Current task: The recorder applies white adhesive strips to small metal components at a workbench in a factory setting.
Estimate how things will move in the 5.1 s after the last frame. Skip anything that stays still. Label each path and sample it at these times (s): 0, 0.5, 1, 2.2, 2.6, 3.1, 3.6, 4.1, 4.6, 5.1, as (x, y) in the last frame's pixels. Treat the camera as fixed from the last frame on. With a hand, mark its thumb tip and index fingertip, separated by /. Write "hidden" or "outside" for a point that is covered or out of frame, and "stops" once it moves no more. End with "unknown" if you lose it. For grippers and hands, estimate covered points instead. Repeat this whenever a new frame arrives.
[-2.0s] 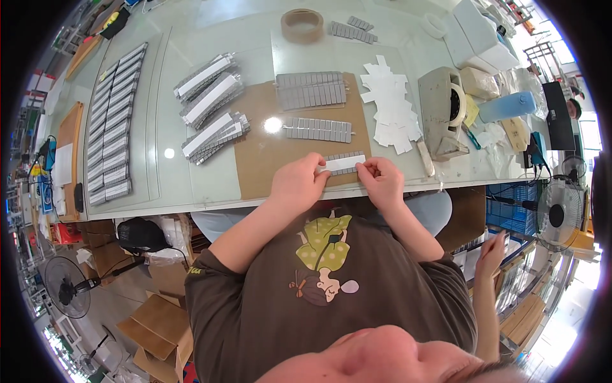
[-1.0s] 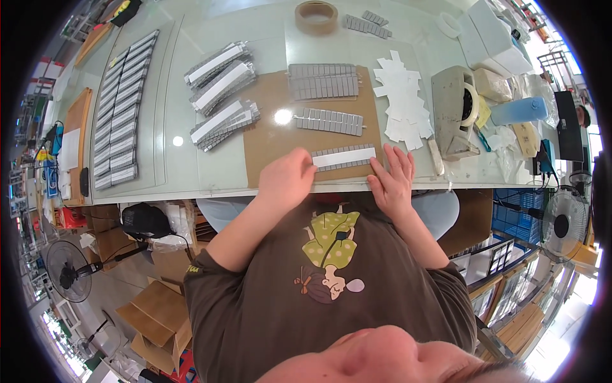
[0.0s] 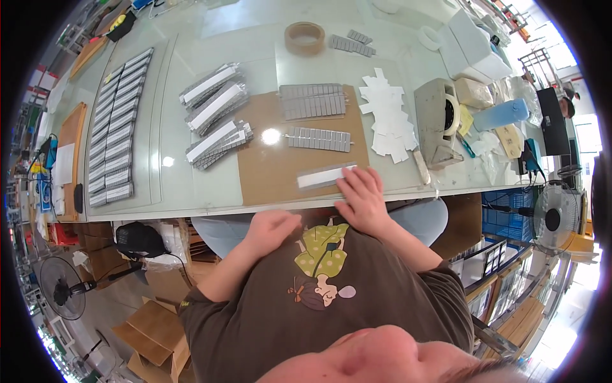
gray segmented metal strip with white label: (327, 176) (242, 160) (219, 142) stops
gray segmented metal strip: (319, 139) (317, 139) (316, 139) (343, 171) (343, 171) (335, 173) stops
left hand: (295, 222)/(297, 222) (221, 173)/(227, 179) (226, 227)/(227, 213) outside (335, 249)/(340, 230) (329, 210)/(327, 185) (332, 208)/(333, 186) (331, 208)/(332, 187) (339, 207)/(342, 187) (341, 209)/(346, 184)
right hand: (338, 204)/(340, 181) (342, 153)/(343, 135) (336, 153)/(337, 135) (381, 134)/(389, 125) (391, 142)/(392, 135) (360, 182)/(361, 168) unknown

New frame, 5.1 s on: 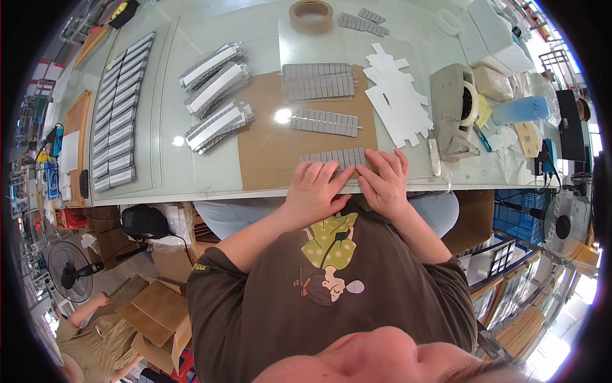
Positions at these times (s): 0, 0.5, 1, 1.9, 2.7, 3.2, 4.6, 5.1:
left hand: (345, 197)/(350, 170) (316, 197)/(320, 185) (333, 197)/(335, 175) (314, 198)/(314, 180) (320, 199)/(319, 179) (318, 199)/(316, 179) (310, 197)/(309, 180) (310, 197)/(309, 179)
right hand: (362, 179)/(360, 167) (357, 184)/(354, 171) (347, 182)/(344, 170) (337, 186)/(334, 173) (335, 186)/(331, 172) (330, 187)/(325, 173) unknown

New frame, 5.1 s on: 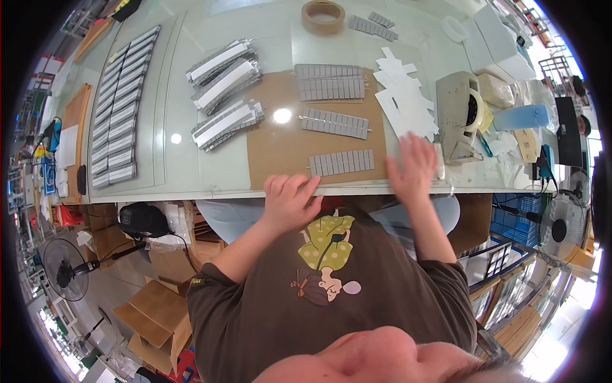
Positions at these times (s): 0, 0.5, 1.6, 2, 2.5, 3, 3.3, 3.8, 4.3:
white adhesive strip: hidden (395, 145) (352, 187) (334, 205) (334, 204) (335, 206) (348, 193) (343, 161) (342, 161)
left hand: (318, 197)/(318, 180) (329, 197)/(329, 178) (335, 196)/(336, 176) (332, 196)/(335, 177) (334, 194)/(335, 175) (332, 195)/(335, 177) (315, 193)/(316, 178) stops
right hand: (388, 163)/(398, 143) (399, 188)/(406, 168) (437, 179)/(439, 174) (347, 185)/(349, 180) (347, 183)/(349, 179) (351, 187)/(354, 183) (377, 175)/(375, 165) (374, 156)/(371, 152) (372, 155)/(369, 151)

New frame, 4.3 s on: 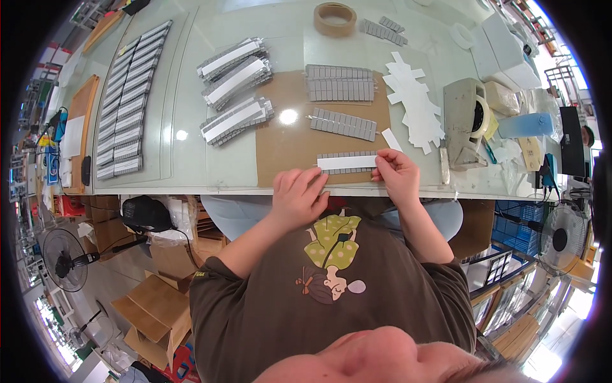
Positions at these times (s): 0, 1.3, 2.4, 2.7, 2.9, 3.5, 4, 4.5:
right hand: (377, 158)/(375, 154) (337, 188)/(334, 174) (489, 144)/(484, 141) (466, 192)/(463, 192) (411, 193)/(413, 193) (377, 186)/(382, 184) (379, 186)/(384, 185) (362, 196)/(361, 184)

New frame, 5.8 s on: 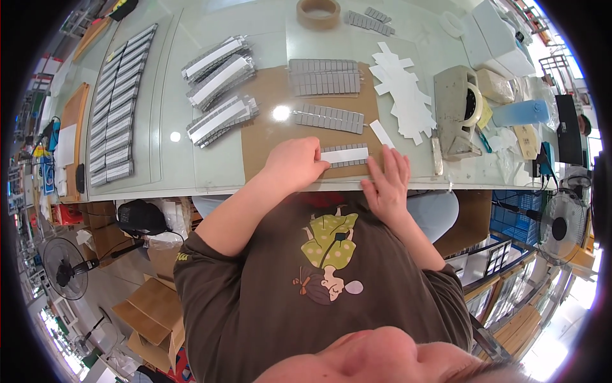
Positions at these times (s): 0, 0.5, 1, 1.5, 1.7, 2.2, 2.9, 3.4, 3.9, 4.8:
gray segmented metal strip: (338, 156) (336, 156) (336, 154) (276, 176) (224, 116) (219, 118) stops
gray segmented metal strip: (330, 119) (330, 119) (330, 119) (330, 119) (331, 117) (328, 119) (338, 162) (338, 154) stops
white adhesive strip: (338, 156) (336, 156) (336, 154) (277, 176) (225, 116) (219, 118) stops
white adhesive strip: (386, 143) (386, 143) (386, 143) (386, 143) (387, 146) (387, 152) (388, 159) (345, 182) (347, 189) (318, 207)
left hand: (326, 167)/(313, 162) (299, 187)/(299, 168) (309, 198)/(309, 172) (259, 189)/(267, 187) (207, 135)/(216, 135) (246, 145)/(232, 148) (314, 199)/(315, 175) (312, 191)/(311, 173) stops
right hand: (363, 179)/(369, 160) (344, 184)/(347, 161) (368, 177)/(378, 156) (340, 149)/(339, 133) (351, 133)/(352, 114) (351, 140)/(352, 119) (401, 188)/(403, 174) (379, 172)/(376, 164) (372, 161)/(369, 155) (331, 187)/(322, 178)

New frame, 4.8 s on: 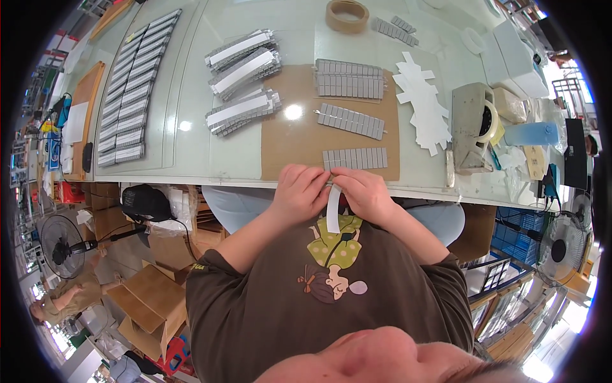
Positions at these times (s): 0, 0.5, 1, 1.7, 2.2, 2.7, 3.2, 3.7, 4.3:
white adhesive strip: (333, 208) (336, 206) (336, 206) (351, 204) (355, 157) (354, 159) (359, 156) stops
right hand: (345, 190)/(337, 180) (347, 190)/(342, 178) (347, 189)/(341, 177) (375, 188)/(374, 182) (384, 152)/(385, 147) (382, 153)/(382, 148) (398, 162)/(400, 154) (394, 169)/(398, 164) (468, 134)/(466, 138)

